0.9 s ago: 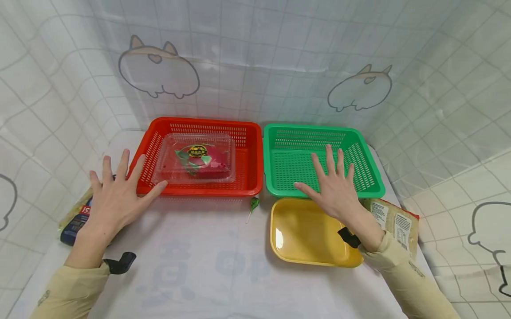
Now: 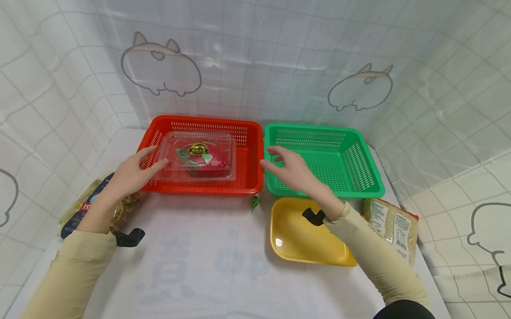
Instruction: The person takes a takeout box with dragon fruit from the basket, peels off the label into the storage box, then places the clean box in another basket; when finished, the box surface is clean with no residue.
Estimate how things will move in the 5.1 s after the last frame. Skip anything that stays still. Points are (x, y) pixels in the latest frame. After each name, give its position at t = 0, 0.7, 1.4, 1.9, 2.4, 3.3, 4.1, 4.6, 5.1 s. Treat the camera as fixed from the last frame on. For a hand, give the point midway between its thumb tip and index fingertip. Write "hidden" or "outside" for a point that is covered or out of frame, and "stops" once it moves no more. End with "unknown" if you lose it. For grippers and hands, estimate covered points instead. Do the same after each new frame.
left hand: (151, 153) (151, 139) (157, 143) (157, 150) (158, 151) (159, 153) (156, 151) (150, 133) (140, 133)
right hand: (256, 156) (224, 137) (223, 135) (219, 146) (219, 149) (219, 152) (222, 150) (227, 146) (226, 144)

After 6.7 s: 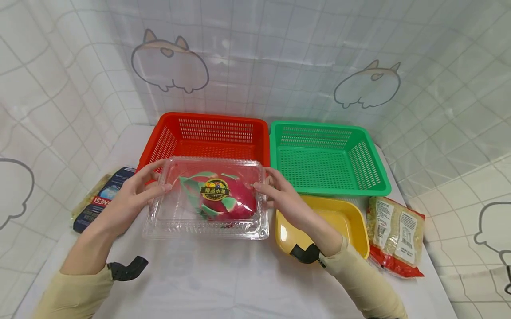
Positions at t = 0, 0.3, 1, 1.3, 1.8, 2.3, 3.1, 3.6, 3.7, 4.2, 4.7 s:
clear plastic takeout box with dragon fruit: (208, 198) (211, 218) (207, 235) (207, 232) (205, 229) stops
black and yellow oval sticker label: (215, 190) (216, 210) (209, 230) (210, 227) (207, 223) stops
left hand: (159, 173) (162, 194) (162, 214) stops
right hand: (250, 177) (251, 195) (239, 217) (238, 214) (237, 212) (237, 212) (208, 219) stops

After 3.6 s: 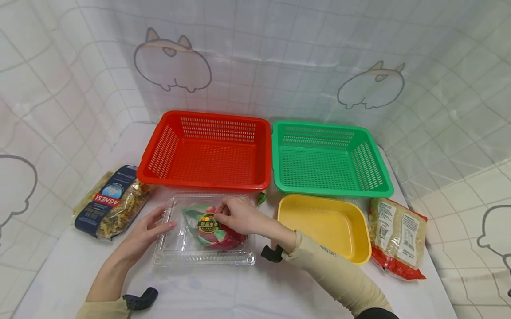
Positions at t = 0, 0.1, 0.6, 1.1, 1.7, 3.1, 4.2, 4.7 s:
black and yellow oval sticker label: (208, 223) (208, 223) (208, 223) (208, 223) (208, 223) (251, 208) (271, 209) (287, 212)
right hand: (208, 218) (208, 218) (209, 218) (208, 217) (209, 218) (249, 203) (266, 212) (282, 216)

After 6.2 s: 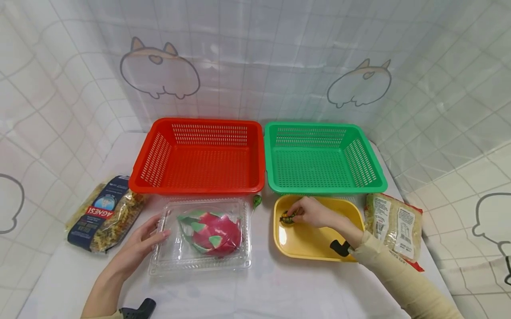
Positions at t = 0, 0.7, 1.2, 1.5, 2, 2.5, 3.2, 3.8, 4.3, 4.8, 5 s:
right hand: (285, 219) (281, 221) (278, 218) (281, 219) (284, 220) (289, 221) (264, 224) (241, 223) (235, 223) stops

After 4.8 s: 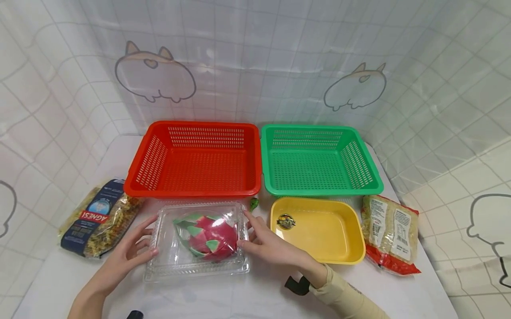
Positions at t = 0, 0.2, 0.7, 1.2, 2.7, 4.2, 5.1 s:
clear plastic takeout box with dragon fruit: (198, 239) (199, 240) (202, 243) (230, 237) (308, 160) (319, 159) (315, 163)
left hand: (147, 233) (148, 233) (149, 235) (175, 228) (262, 144) (281, 143) (279, 148)
right hand: (232, 227) (232, 227) (239, 229) (272, 220) (343, 148) (345, 144) (337, 154)

